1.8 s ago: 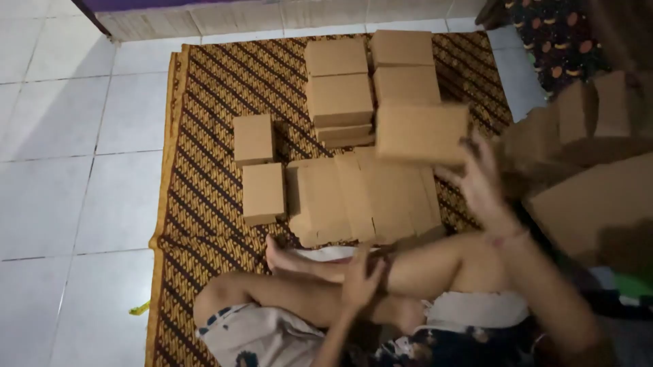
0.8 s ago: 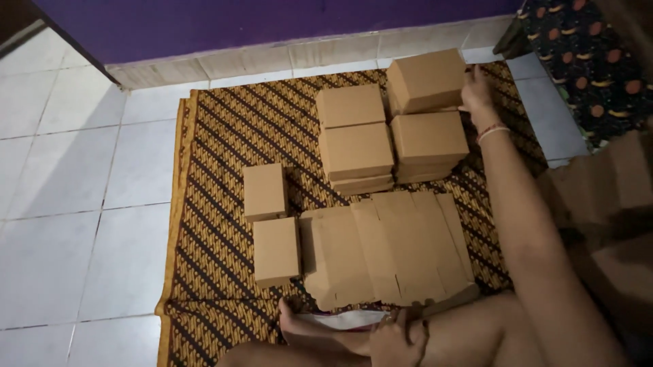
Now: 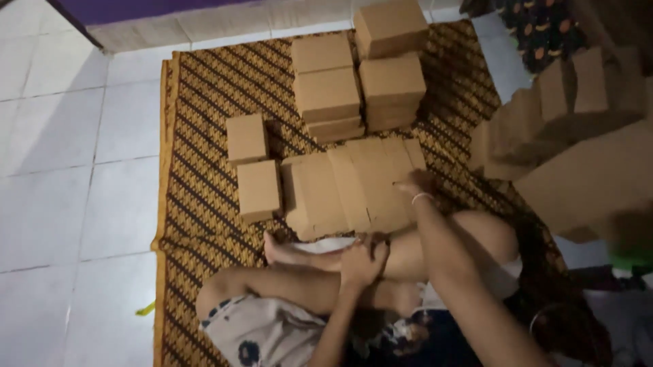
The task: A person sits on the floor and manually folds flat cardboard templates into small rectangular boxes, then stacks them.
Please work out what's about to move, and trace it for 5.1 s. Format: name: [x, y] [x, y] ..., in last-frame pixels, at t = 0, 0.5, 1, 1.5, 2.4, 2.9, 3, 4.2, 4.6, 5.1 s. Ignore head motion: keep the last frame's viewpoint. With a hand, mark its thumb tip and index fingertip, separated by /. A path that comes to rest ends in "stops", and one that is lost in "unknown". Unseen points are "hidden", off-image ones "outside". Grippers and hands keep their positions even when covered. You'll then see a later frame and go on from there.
brown cardboard box template: [365, 187] [374, 186] [381, 172] [421, 136] [381, 222] [391, 203] [383, 199] [372, 188] stops
left hand: [389, 244]/[375, 237] [389, 247]/[377, 242] [494, 287]/[479, 254] [422, 204]/[412, 198] [358, 218]/[350, 202] [340, 219]/[357, 185] [343, 210]/[338, 168] [380, 190]/[379, 182] [384, 189]/[381, 179] [381, 188]/[383, 179]
right hand: [399, 188]/[417, 183] [409, 163]/[419, 169] [415, 137]/[416, 144] [458, 103]/[449, 94] [388, 235]/[357, 206] [402, 160]/[395, 155] [406, 155]/[401, 148] [391, 169]/[392, 168] stops

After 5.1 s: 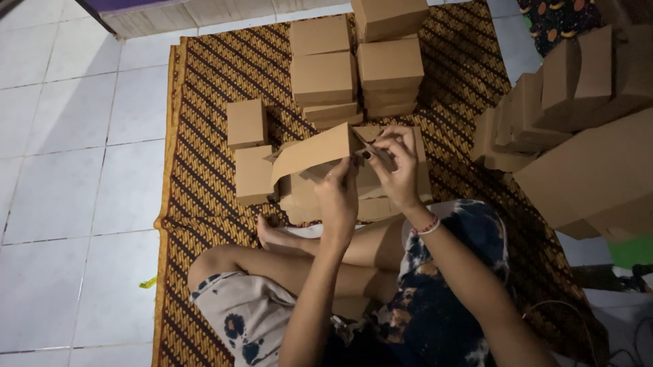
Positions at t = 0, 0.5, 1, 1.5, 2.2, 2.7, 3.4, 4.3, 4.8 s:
brown cardboard box template: [329, 160] [326, 161] [342, 168] [345, 176] [326, 182] [310, 187] [310, 184] stops
left hand: [354, 168]/[357, 158] [355, 171]/[355, 153] [331, 169]/[344, 167] [354, 178]/[347, 176] [368, 179]/[366, 180] [347, 172]/[353, 177] [347, 177]/[346, 176] [354, 171]/[361, 167] [314, 173]/[341, 176]
right hand: [364, 149]/[371, 149] [362, 154]/[363, 154] [393, 140]/[394, 141] [394, 142]/[393, 122] [366, 155]/[369, 157] [362, 158]/[365, 160] [360, 163]/[359, 163] [356, 184]/[344, 170] [363, 162]/[358, 163]

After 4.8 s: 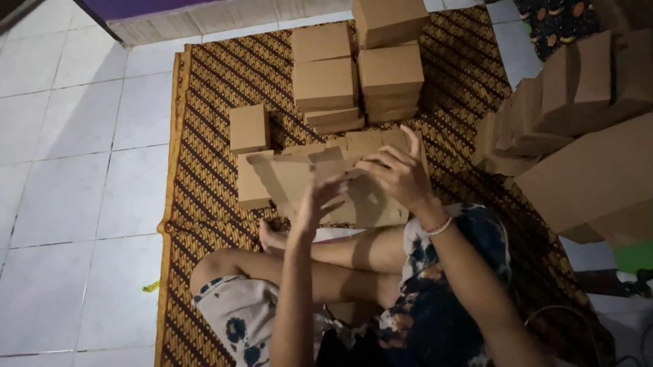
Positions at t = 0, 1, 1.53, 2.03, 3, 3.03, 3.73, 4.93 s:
brown cardboard box template: [311, 181] [315, 179] [337, 191] [336, 195] [329, 198] [329, 198] [327, 176] [325, 164]
left hand: [315, 174]/[342, 176] [329, 172]/[330, 170] [355, 200]/[357, 178] [362, 195]/[359, 186] [341, 200]/[341, 187] [342, 200]/[345, 187] [323, 165]/[331, 167] [279, 176]/[289, 172]
right hand: [364, 162]/[359, 164] [366, 155]/[366, 158] [363, 160]/[368, 161] [362, 159]/[367, 160] [362, 166]/[360, 166] [362, 165]/[359, 166] [356, 168]/[349, 162] [349, 179]/[363, 134]

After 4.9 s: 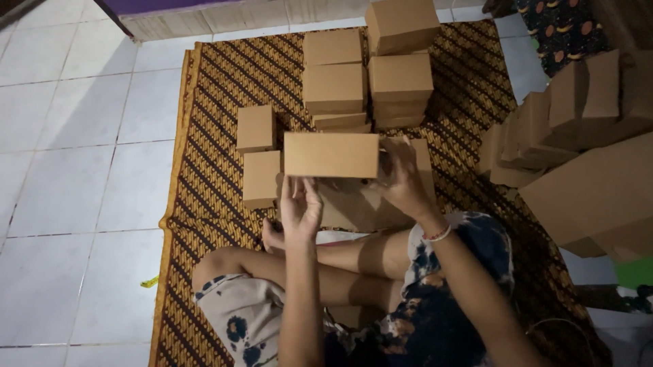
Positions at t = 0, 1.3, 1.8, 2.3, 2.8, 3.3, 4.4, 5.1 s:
brown cardboard box template: [335, 166] [332, 174] [339, 168] [350, 170] [361, 165] [359, 178] stops
left hand: [287, 177]/[297, 173] [382, 197]/[345, 163] [384, 189]/[364, 168] [383, 188]/[375, 175] [378, 192]/[381, 186] [370, 186]/[369, 185] [363, 181]/[368, 179] [361, 180]/[366, 179]
right hand: [359, 183]/[375, 138] [367, 168]/[375, 169] [377, 166]/[383, 168] [380, 160]/[386, 165] [382, 157]/[388, 160] [381, 162]/[386, 162] [374, 173]/[380, 172] [371, 174]/[378, 173]

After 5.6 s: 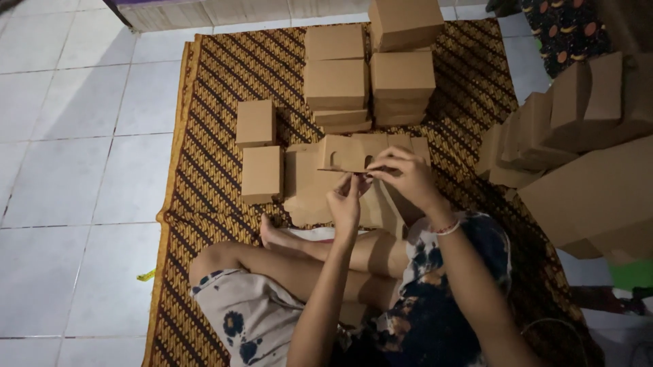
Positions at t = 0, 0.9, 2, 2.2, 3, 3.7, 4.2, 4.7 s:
brown cardboard box template: [359, 175] [347, 167] [334, 186] [340, 188] [344, 189] [339, 192] [339, 187] [337, 185]
left hand: [356, 173]/[361, 172] [328, 165]/[349, 176] [336, 178]/[334, 179] [362, 197]/[355, 198] [371, 192]/[378, 203] [362, 186]/[369, 191] [357, 185]/[359, 181] [350, 179]/[350, 183]
right hand: [371, 172]/[371, 168] [385, 155]/[385, 146] [367, 187]/[367, 187] [367, 187]/[367, 187] [370, 180]/[374, 178] [367, 181]/[370, 180] stops

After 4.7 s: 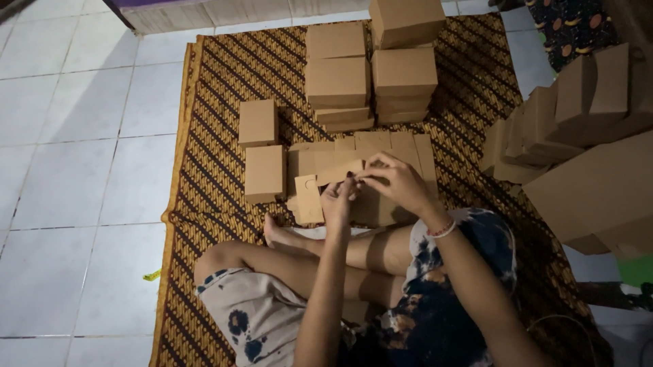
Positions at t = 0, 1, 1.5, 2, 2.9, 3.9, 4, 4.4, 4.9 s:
brown cardboard box template: [337, 183] [346, 176] [353, 175] [346, 175] [350, 174] [353, 174] [351, 169] [349, 153] [352, 164]
left hand: [350, 177]/[350, 181] [289, 176]/[296, 173] [359, 162]/[360, 164] [357, 170]/[356, 162] [362, 167]/[358, 155] [371, 171]/[372, 158] [347, 174]/[346, 156] [266, 183]/[250, 173] [309, 170]/[305, 160]
right hand: [368, 179]/[366, 176] [394, 154]/[392, 140] [384, 150]/[383, 146] [374, 154]/[376, 152] [370, 160]/[371, 158] [393, 155]/[395, 138] [401, 149]/[402, 131] [409, 145]/[409, 124] [409, 148]/[400, 124]

